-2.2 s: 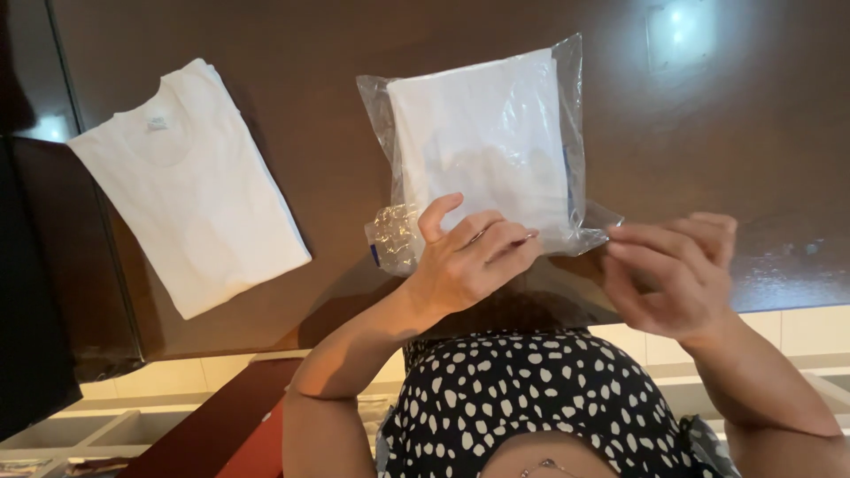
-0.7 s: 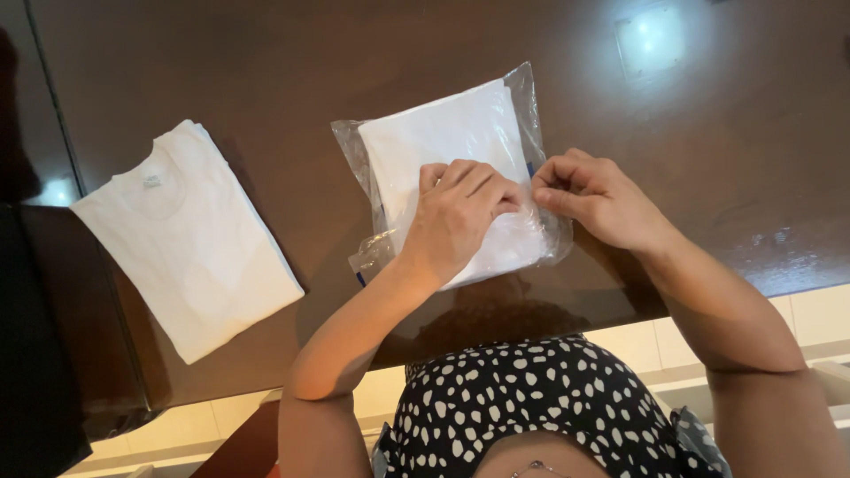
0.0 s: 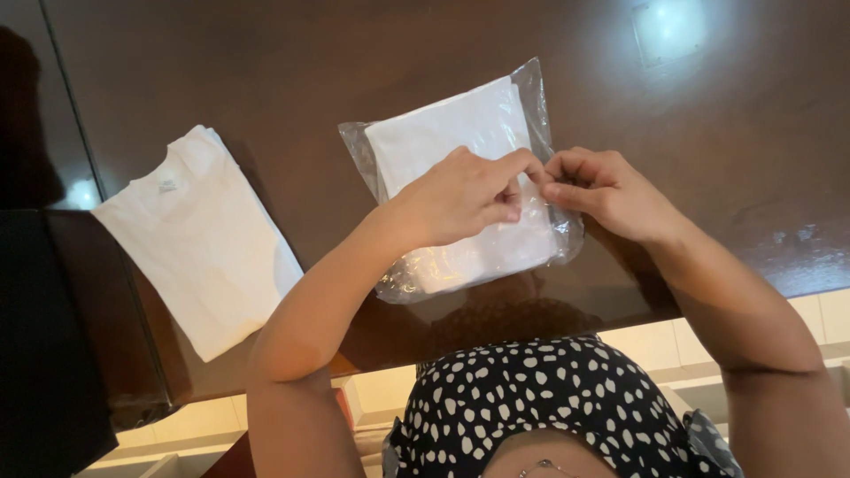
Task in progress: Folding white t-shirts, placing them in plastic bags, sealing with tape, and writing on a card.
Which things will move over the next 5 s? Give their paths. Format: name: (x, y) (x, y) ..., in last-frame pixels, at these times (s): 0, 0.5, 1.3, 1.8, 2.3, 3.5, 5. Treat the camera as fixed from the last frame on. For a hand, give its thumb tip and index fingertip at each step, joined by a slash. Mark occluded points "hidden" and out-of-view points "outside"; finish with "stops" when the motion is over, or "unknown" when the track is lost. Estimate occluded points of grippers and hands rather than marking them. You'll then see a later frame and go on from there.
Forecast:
white t-shirt in clear plastic bag with blue logo: (460, 186) (451, 189) (448, 195) (447, 194) (444, 190) (440, 207) (437, 204)
left hand: (516, 212)/(529, 194) (503, 220)/(496, 186) (490, 216)/(484, 194) (498, 220)/(484, 193) (517, 227)/(509, 211) (503, 286)/(510, 308) (506, 257)/(518, 265)
right hand: (544, 197)/(547, 202) (524, 218)/(512, 205) (533, 202)/(529, 218) (540, 199)/(518, 208) (540, 243)/(540, 232) (536, 278)/(544, 281) (539, 261)/(526, 264)

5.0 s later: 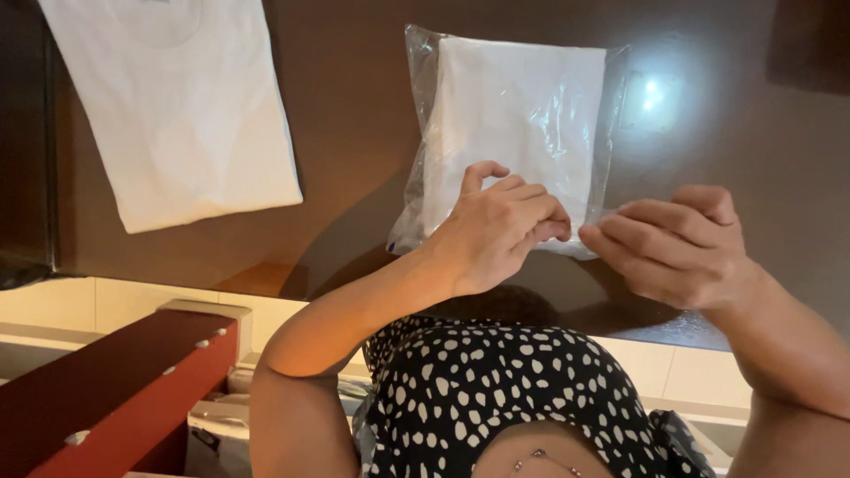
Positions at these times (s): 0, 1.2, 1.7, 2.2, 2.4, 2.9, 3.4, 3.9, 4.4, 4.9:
white t-shirt in clear plastic bag with blue logo: (513, 143) (509, 146) (507, 143) (509, 147) (511, 147) (510, 154) (507, 145) (528, 133) (529, 113) (535, 115)
left hand: (561, 223)/(561, 237) (547, 221)/(552, 232) (554, 224)/(559, 233) (559, 209)/(553, 218) (535, 206)/(554, 222) (531, 206)/(548, 214) (540, 197)/(553, 205) (454, 293)/(446, 203) (441, 166)/(454, 178) (579, 187)/(575, 154)
right hand: (604, 235)/(586, 235) (617, 225)/(580, 243) (602, 237)/(596, 251) (589, 223)/(572, 225) (584, 236)/(586, 241) (845, 327)/(750, 357) (502, 267)/(528, 248) (599, 288)/(641, 195) (630, 177)/(611, 197) (631, 170)/(604, 197)

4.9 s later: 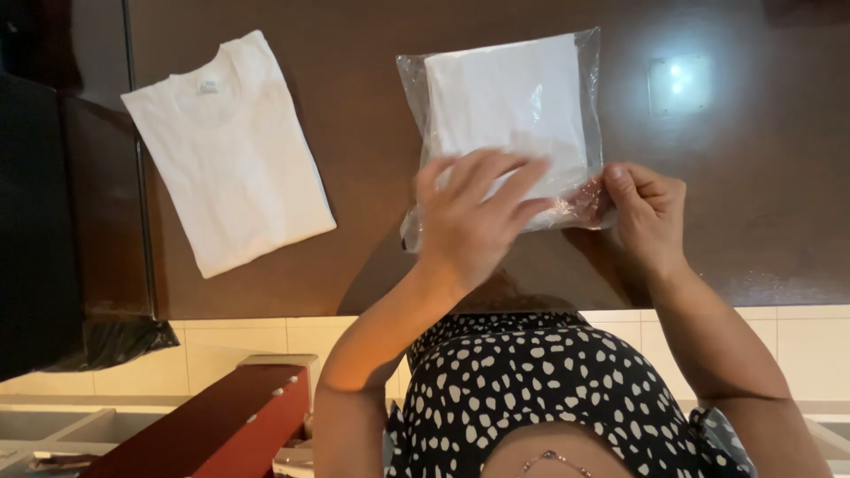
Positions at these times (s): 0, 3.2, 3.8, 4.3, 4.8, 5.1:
white t-shirt in clear plastic bag with blue logo: (507, 133) (480, 254) (491, 247) (486, 244) (477, 248) (474, 255)
scissors with black and red handles: hidden hidden (682, 396) (594, 375) (566, 378) (562, 374)
left hand: (539, 190)/(530, 162) (499, 394)/(502, 370) (508, 376)/(516, 371) (499, 375)/(509, 371) (503, 382)/(513, 376) (501, 393)/(509, 387)

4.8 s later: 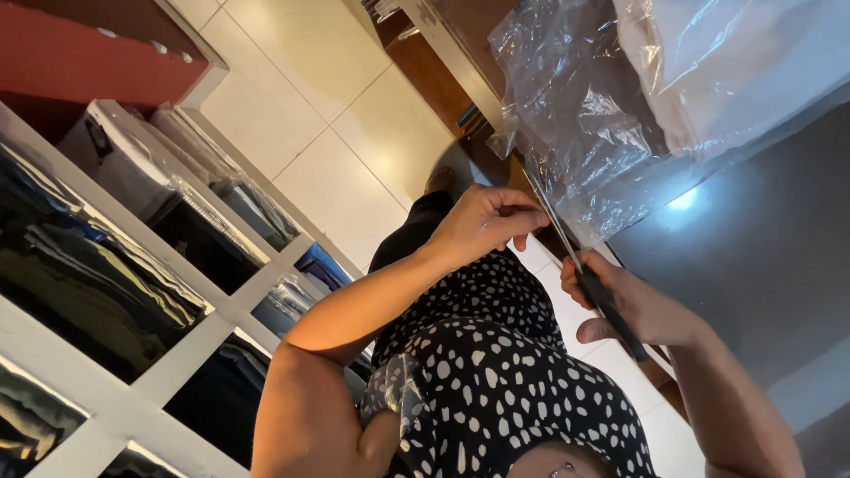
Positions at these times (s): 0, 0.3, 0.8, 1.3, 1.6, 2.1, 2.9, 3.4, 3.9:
white t-shirt in clear plastic bag with blue logo: (697, 66) (689, 69) (685, 69) (692, 73) (697, 77) (738, 59) stops
scissors with black and red handles: (582, 268) (573, 264) (566, 258) (560, 255) (558, 255) (565, 303) (814, 324) (801, 330) (801, 330)
left hand: (545, 216)/(548, 222) (535, 222)/(539, 226) (527, 223)/(530, 230) (531, 225)/(533, 230) (534, 238)/(538, 240) (497, 208)/(503, 184) (563, 291)/(565, 300) (793, 398)/(770, 375) outside
right hand: (575, 337)/(567, 289) (570, 339)/(559, 286) (566, 344)/(551, 282) (559, 336)/(539, 269) (555, 332)/(541, 273) (589, 374)/(549, 309) (753, 382)/(834, 338) (772, 398)/(807, 382) outside/(830, 461)

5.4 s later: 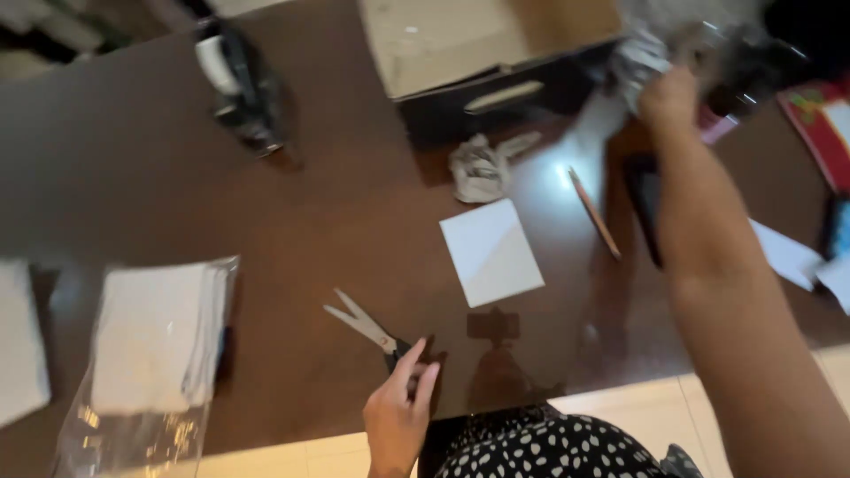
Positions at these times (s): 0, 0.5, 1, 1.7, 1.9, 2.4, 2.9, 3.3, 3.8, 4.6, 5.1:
white t-shirt in clear plastic bag with blue logo: (153, 345) (153, 345) (153, 345) (111, 379) (127, 369) (132, 373) (137, 369) (147, 363) (97, 381) (132, 353) (132, 353)
left hand: (430, 367)/(419, 339) outside outside outside/(77, 469) (38, 467)/(64, 462) (39, 424)/(66, 437) (61, 423)/(74, 402) (54, 408)/(60, 367) (88, 434)/(89, 413) (171, 424)/(141, 392) (140, 425)/(126, 398)

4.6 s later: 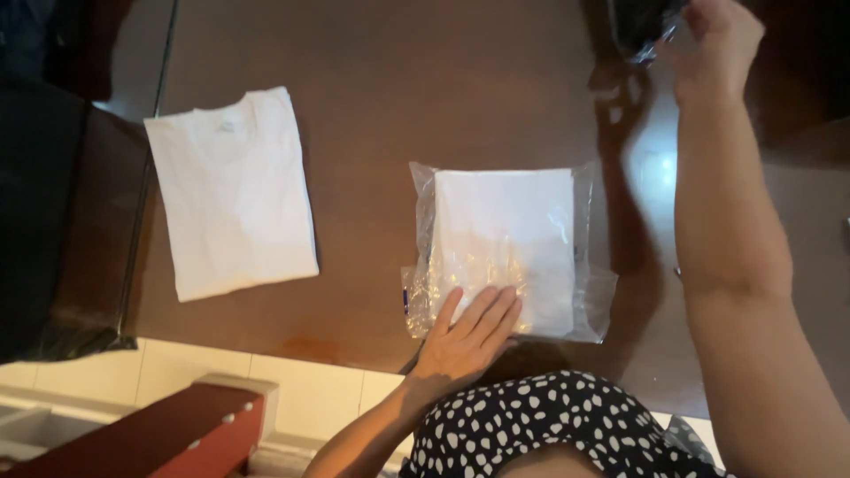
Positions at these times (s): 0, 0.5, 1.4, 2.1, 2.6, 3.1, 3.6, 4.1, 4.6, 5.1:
white t-shirt in clear plastic bag with blue logo: (505, 252) (505, 252) (510, 252) (499, 233) (492, 233) stops
white paper card: outside outside outside outside outside outside outside outside (834, 255) (831, 252)
left hand: (521, 338)/(520, 300) (518, 335)/(526, 305) (509, 341)/(476, 284) (413, 289)/(438, 295) (483, 231)/(476, 188) (482, 227)/(470, 183) (632, 272)/(618, 220) outside outside outside/(832, 307)
right hand: (690, 5)/(701, 6) (642, 103)/(640, 107) (559, 202)/(571, 163) (628, 325)/(614, 330) (484, 208)/(497, 176) (479, 212)/(496, 170) outside outside outside outside

